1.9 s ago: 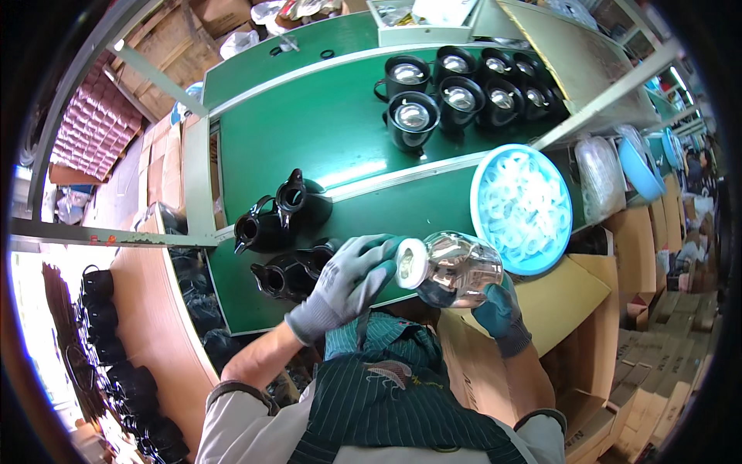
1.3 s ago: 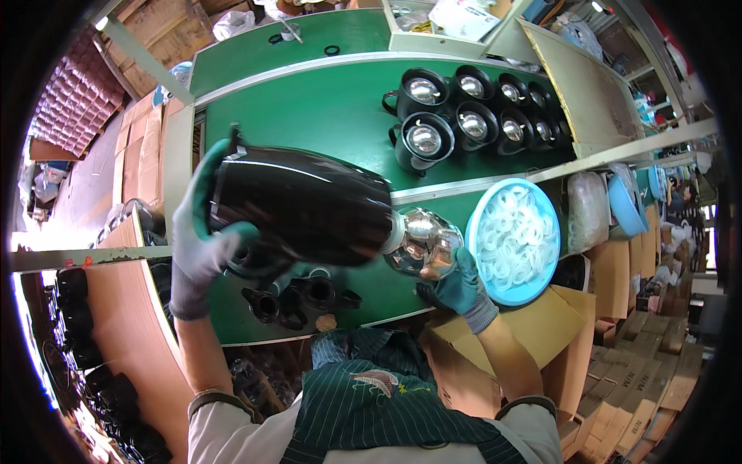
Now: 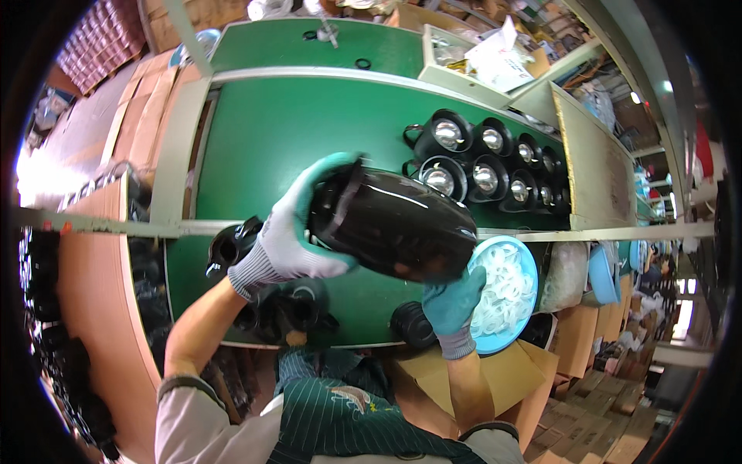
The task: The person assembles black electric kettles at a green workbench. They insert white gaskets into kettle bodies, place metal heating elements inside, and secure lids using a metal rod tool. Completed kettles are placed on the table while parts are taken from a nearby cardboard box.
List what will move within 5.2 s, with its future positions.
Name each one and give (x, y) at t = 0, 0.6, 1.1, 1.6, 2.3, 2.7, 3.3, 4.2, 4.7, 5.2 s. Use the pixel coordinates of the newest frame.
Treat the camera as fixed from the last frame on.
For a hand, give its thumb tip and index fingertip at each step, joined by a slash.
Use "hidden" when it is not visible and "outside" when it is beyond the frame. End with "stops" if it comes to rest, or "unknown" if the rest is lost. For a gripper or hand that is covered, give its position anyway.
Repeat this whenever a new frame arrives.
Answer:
black kettle body: (392, 223) (383, 128) (401, 137) stops
black kettle body: (304, 305) (304, 305) (304, 305) (304, 305) (304, 305) (304, 305) (304, 305) (378, 359) (397, 321) (394, 185)
shiny silver liner: hidden (384, 126) (404, 131) stops
shiny silver liner: hidden hidden hidden (460, 446) (492, 452) (521, 455) (456, 398) (424, 348) (382, 318) (398, 182)
white gasket ring: hidden hidden hidden hidden hidden (505, 369) (421, 405) hidden hidden hidden
left hand: (349, 267)/(342, 155) (318, 274)/(319, 243) (456, 318)/(470, 306) (462, 256)/(471, 253) (485, 282)/(491, 276) (500, 367)/(509, 356) (421, 427)/(428, 398) (350, 400)/(349, 303) (374, 395)/(387, 277) (351, 268)/(346, 245)
right hand: (416, 274)/(435, 245) (363, 161)/(375, 136) (522, 427)/(527, 424) (461, 440)/(457, 442) (467, 428)/(462, 429) (510, 463)/(525, 455) (473, 416)/(474, 373) (440, 342)/(409, 321) (443, 334)/(415, 310) (383, 216)/(392, 199)

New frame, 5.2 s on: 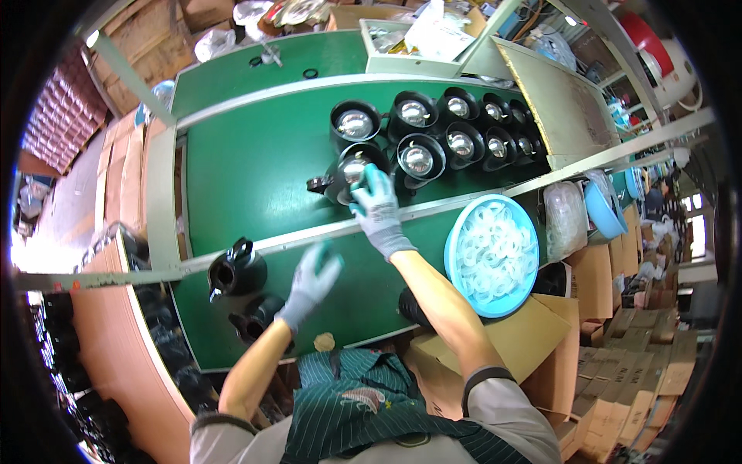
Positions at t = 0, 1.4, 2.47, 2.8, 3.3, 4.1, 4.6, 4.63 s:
black kettle body: (238, 271) (238, 271) (238, 271) (238, 271) (238, 271) (297, 284) (299, 278) (298, 276)
shiny silver liner: hidden (459, 441) (539, 404) (483, 382) (361, 321) (265, 294) (280, 286) (279, 283)
white gasket ring: hidden (470, 270) (507, 384) (443, 384) (332, 319) hidden hidden hidden
left hand: (337, 263)/(327, 244) (475, 271)/(480, 261) (500, 384)/(499, 360) (436, 398)/(434, 361) (296, 350)/(300, 320) (266, 353)/(213, 249) (260, 358)/(220, 244) (260, 359)/(221, 245)
right hand: (354, 207)/(356, 189) (452, 441)/(467, 438) (532, 423)/(554, 399) (491, 404)/(500, 362) (400, 324)/(375, 315) (320, 319)/(306, 288) (329, 310)/(322, 280) (328, 309)/(321, 279)

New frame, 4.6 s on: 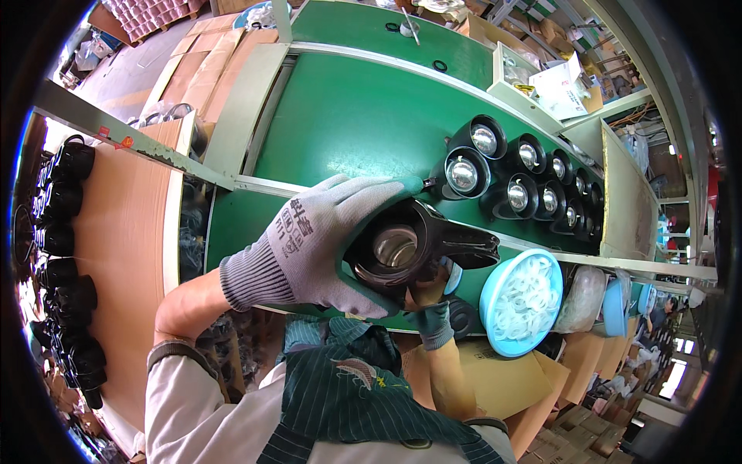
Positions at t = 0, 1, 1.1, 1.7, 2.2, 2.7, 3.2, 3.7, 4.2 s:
black kettle body: (400, 247) (421, 210) (422, 202) (423, 116) (436, 122) stops
shiny silver liner: (395, 247) (416, 207) (415, 197) (424, 113) (443, 117) stops
shiny silver liner: (422, 449) (422, 449) (422, 449) (422, 449) (422, 449) (422, 449) (420, 448) (424, 449) (514, 436)
white gasket ring: hidden hidden hidden hidden hidden hidden (505, 311) (491, 333) (497, 417)
left hand: (381, 319)/(408, 190) (410, 279)/(416, 131) (413, 264)/(414, 122) (315, 195)/(316, 173) (450, 282)/(464, 264) (488, 297)/(492, 292) (506, 316)/(510, 304) (487, 339)/(496, 330) (497, 414)/(505, 397)
right hand: (399, 288)/(402, 257) (421, 230)/(438, 209) (415, 225)/(450, 198) (415, 135)/(417, 120) (483, 325)/(508, 314) (414, 459)/(408, 460) (406, 441)/(414, 451) (415, 442)/(426, 448) (509, 447)/(516, 417)

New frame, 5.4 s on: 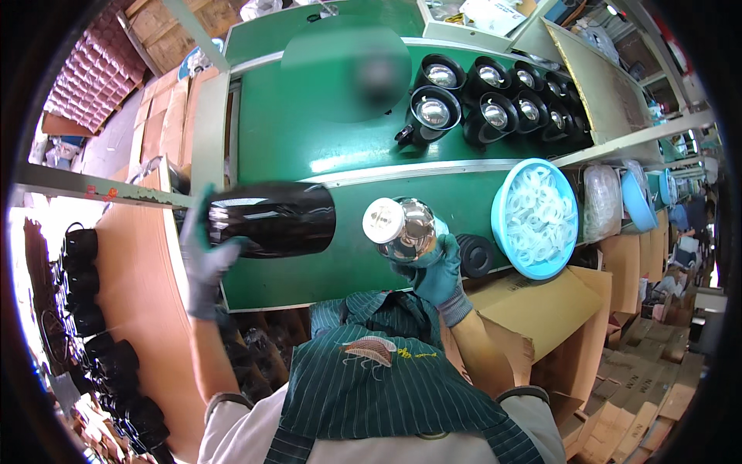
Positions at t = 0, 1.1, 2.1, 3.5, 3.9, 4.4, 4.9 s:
black kettle body: (270, 219) (375, 249) (362, 113) (391, 144) (391, 144) hidden hidden
shiny silver liner: (409, 232) (349, 241) (361, 114) hidden hidden hidden hidden
left hand: (247, 242)/(211, 185) (321, 309)/(329, 178) (360, 263)/(360, 248) (498, 449)/(504, 439) (567, 429)/(569, 421) (634, 367)/(634, 362) (700, 310)/(703, 305)
right hand: (449, 233)/(412, 219) (388, 250)/(392, 222) (346, 153)/(356, 132) outside (515, 449)/(509, 448) (633, 401)/(634, 395) (693, 355)/(697, 349)

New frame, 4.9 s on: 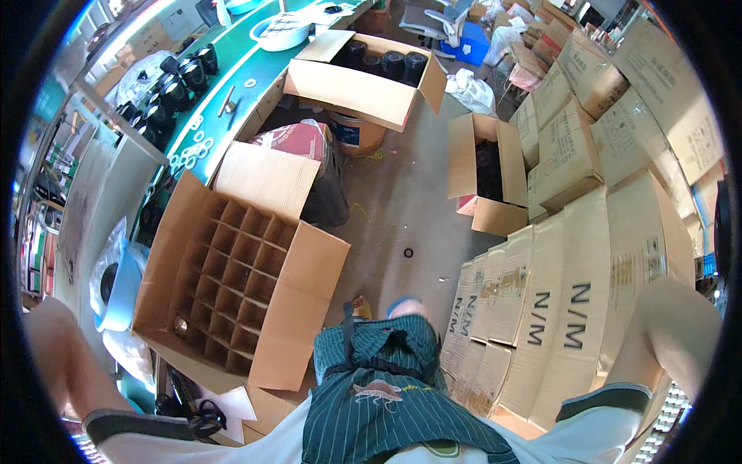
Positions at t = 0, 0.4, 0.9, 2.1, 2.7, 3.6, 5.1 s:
black kettle body: (206, 59) (206, 59) (206, 59) (206, 59) (206, 59) (270, 43) (275, 39)
black kettle body: hidden hidden (192, 57) (192, 57) (188, 61) (230, 37) (249, 38)
black kettle body: hidden hidden (199, 73) (199, 73) (195, 76) (225, 54) (231, 51)
left hand: (55, 298)/(35, 235) (235, 16)/(233, 2) outside (191, 72)/(193, 57) (187, 78)/(188, 68) (218, 46)/(220, 43) (198, 62)/(199, 54)

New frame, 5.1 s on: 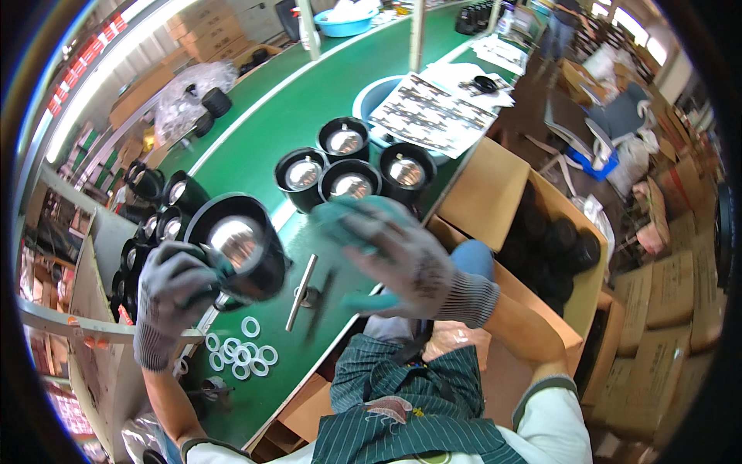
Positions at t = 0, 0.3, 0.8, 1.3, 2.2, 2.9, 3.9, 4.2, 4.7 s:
black kettle body: (238, 247) (419, 334) (499, 293) (388, 306) (424, 307) (425, 326) (436, 315) (417, 335) (424, 322)
round black base cap: hidden hidden hidden (514, 214) (484, 289) (499, 325) (505, 304) (485, 345) (495, 308)
left hand: (214, 299)/(212, 278) (335, 342)/(349, 318) (469, 284)/(453, 243) (382, 300)/(384, 293) (403, 317)/(416, 303) (389, 322)/(405, 310) (395, 305)/(390, 281) (393, 306)/(388, 279) (371, 309)/(368, 285)
right hand: (351, 288)/(332, 244) (444, 378)/(452, 341) (539, 329)/(537, 310) (505, 187)/(525, 187) (493, 349)/(488, 271) (477, 388)/(506, 290) (507, 307)/(504, 266) (466, 404)/(471, 341) (508, 332)/(499, 263)

